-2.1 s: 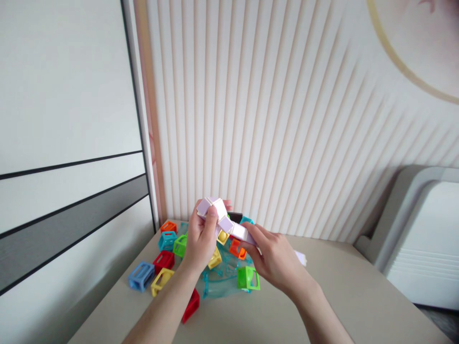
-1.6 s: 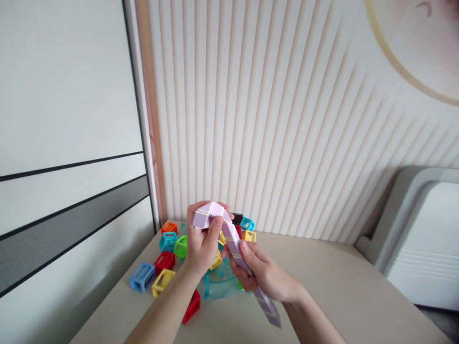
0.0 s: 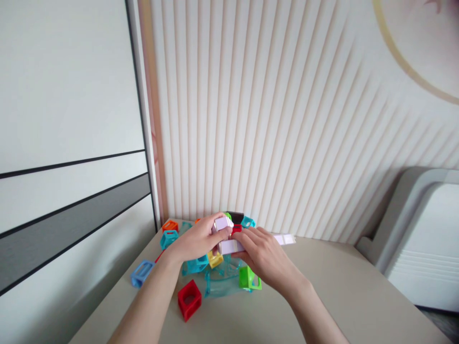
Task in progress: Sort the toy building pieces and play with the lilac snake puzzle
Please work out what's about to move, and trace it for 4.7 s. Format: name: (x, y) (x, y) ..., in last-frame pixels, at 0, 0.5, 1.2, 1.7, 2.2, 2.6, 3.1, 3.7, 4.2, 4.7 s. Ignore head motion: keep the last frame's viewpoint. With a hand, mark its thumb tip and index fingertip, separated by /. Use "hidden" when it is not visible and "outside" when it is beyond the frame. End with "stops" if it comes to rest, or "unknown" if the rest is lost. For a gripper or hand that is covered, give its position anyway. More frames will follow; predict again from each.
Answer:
lilac snake puzzle: (231, 246) (240, 231) (240, 230) (241, 233) (242, 218) (241, 212) (248, 234) (230, 266) (228, 265) (232, 272)
left hand: (232, 229)/(232, 230) (237, 237)/(241, 225) (231, 228)/(236, 220) (231, 230)/(239, 229) (225, 214)/(226, 208) (229, 215)/(228, 209) (238, 234)/(239, 230) (212, 267)/(217, 262) (208, 264)/(216, 261) (212, 271)/(218, 267)
right hand: (231, 252)/(235, 245) (241, 238)/(238, 228) (244, 238)/(251, 248) (247, 239)/(255, 265) (250, 228)/(251, 248) (252, 223)/(240, 230) (258, 260)/(252, 247) (246, 300)/(228, 304) (243, 298)/(242, 301) (256, 295)/(240, 324)

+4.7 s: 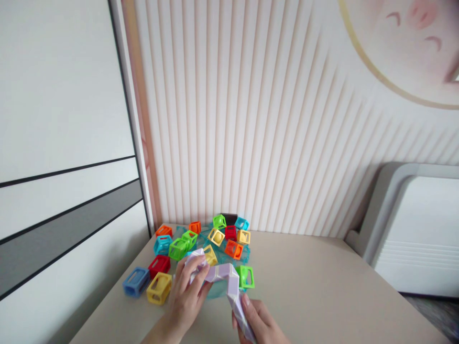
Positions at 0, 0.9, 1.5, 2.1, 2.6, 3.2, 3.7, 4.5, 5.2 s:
lilac snake puzzle: (224, 272) (228, 294) (236, 312) (202, 221) (212, 227) (206, 227) stops
left hand: (204, 273)/(210, 268) (217, 300)/(221, 284) (229, 326)/(234, 296) (200, 218)/(196, 216) (207, 216)/(205, 210) (200, 233)/(205, 228) (242, 339)/outside outside (235, 335)/(246, 337)
right hand: (246, 293)/(232, 323) (243, 328)/(225, 341) (240, 334)/(238, 320) (249, 296)/(241, 289) (245, 302)/(234, 299) (247, 299)/(237, 300) (258, 266)/(252, 267) (255, 270)/(250, 272) (243, 284)/(246, 275)

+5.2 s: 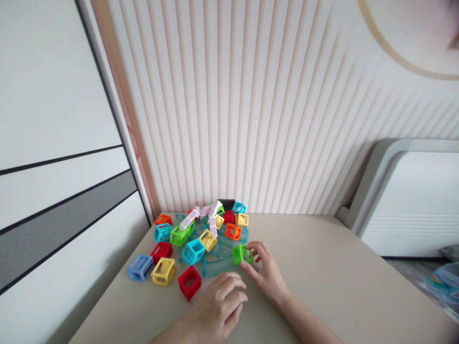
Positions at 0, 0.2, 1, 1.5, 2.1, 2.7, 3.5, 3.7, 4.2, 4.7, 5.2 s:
green hollow cube block: (242, 255) (243, 253) (251, 243) (242, 254) (240, 253) (240, 250) (229, 246) (224, 250) stops
left hand: (237, 303)/(248, 304) (231, 298)/(244, 285) (231, 299)/(242, 286) (231, 284)/(232, 258) (229, 281)/(232, 257) (232, 299)/(246, 287) (236, 306)/(247, 308) (237, 308)/(247, 308) (231, 303)/(242, 301) (199, 250)/(197, 238) (193, 255)/(205, 242)
right hand: (243, 261)/(245, 252) (244, 259)/(245, 251) (259, 244)/(256, 239) (251, 265)/(251, 247) (245, 267)/(246, 242) (244, 262)/(247, 240) (238, 261)/(234, 238) (241, 259)/(238, 239) (245, 255)/(240, 244) (245, 256)/(239, 246) (244, 257)/(239, 249)

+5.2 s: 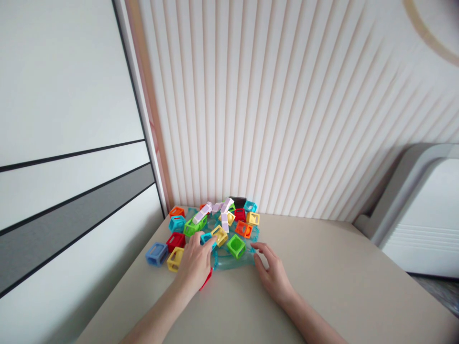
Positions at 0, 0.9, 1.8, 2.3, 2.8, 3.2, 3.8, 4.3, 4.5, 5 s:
turquoise hollow cube block: (207, 242) (207, 243) (210, 246) (204, 241) (217, 261) (232, 275) (242, 287) (243, 288) (244, 288) (257, 267)
turquoise hollow cube block: (250, 206) (250, 206) (250, 206) (250, 206) (250, 206) (250, 206) (252, 206) (257, 200) (263, 201) (276, 234)
left hand: (206, 248)/(217, 236) (204, 247)/(215, 237) (216, 249)/(216, 238) (211, 240)/(208, 237) (217, 262)/(220, 260) (229, 280)/(237, 271) (236, 295)/(247, 281) (239, 298)/(252, 280) (237, 296)/(253, 279) (260, 276)/(254, 249)
right hand: (256, 255)/(250, 246) (255, 255)/(249, 251) (256, 255)/(248, 253) (256, 255)/(248, 253) (266, 228)/(261, 223) (252, 203)/(255, 201) (251, 206)/(252, 202) (256, 204)/(257, 201) (263, 205)/(265, 202) (274, 242)/(282, 230)

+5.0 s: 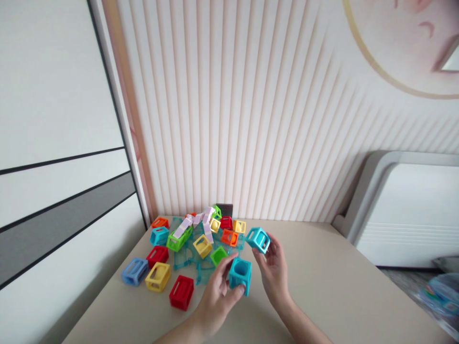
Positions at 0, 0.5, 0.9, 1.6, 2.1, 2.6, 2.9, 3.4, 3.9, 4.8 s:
turquoise hollow cube block: (240, 276) (229, 279) (226, 284) (227, 281) (225, 283) (225, 284) (225, 285) (225, 285) (233, 297) (234, 296)
turquoise hollow cube block: (258, 240) (249, 258) (247, 263) (244, 260) (245, 265) (247, 265) (246, 266) (246, 267) (246, 268) (239, 268)
left hand: (242, 286)/(238, 257) (219, 276)/(232, 269) (215, 276)/(230, 282) (215, 269)/(229, 265) (228, 281)/(231, 267) (228, 285)/(233, 266) (227, 283)/(233, 266) (228, 284)/(233, 265) (240, 302)/(244, 282) (230, 280)/(236, 264)
right hand: (257, 248)/(265, 235) (248, 271)/(257, 251) (245, 276)/(253, 254) (252, 273)/(251, 250) (252, 280)/(250, 253) (257, 279)/(252, 253) (253, 282)/(253, 256) (256, 284)/(254, 256) (251, 286)/(256, 257) (244, 286)/(247, 257)

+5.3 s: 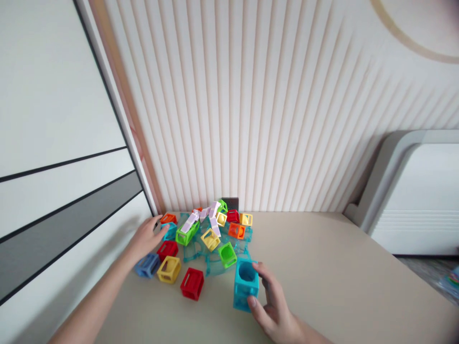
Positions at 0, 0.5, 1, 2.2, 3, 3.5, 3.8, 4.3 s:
turquoise hollow cube block: (245, 297) (245, 294) (240, 297) (236, 302) (236, 302) (238, 299) (255, 265) (252, 260)
turquoise hollow cube block: (247, 279) (247, 278) (241, 286) (237, 290) (237, 290) (240, 285) (268, 250) (266, 247)
turquoise hollow cube block: (169, 231) (168, 230) (172, 228) (169, 230) (169, 226) (181, 222) (221, 244) (237, 275)
left hand: (170, 223)/(165, 217) (172, 231)/(172, 220) (173, 235)/(178, 221) (175, 226)/(174, 223) (170, 218)/(171, 226) (181, 215)/(183, 212) (226, 246)/(222, 229) (235, 278)/(237, 260)
right hand: (251, 302)/(257, 270) (253, 299)/(257, 269) (249, 307)/(246, 279) (246, 310)/(241, 282) (246, 310)/(242, 281) (247, 307)/(246, 277) (268, 263)/(274, 245) (267, 255)/(270, 246)

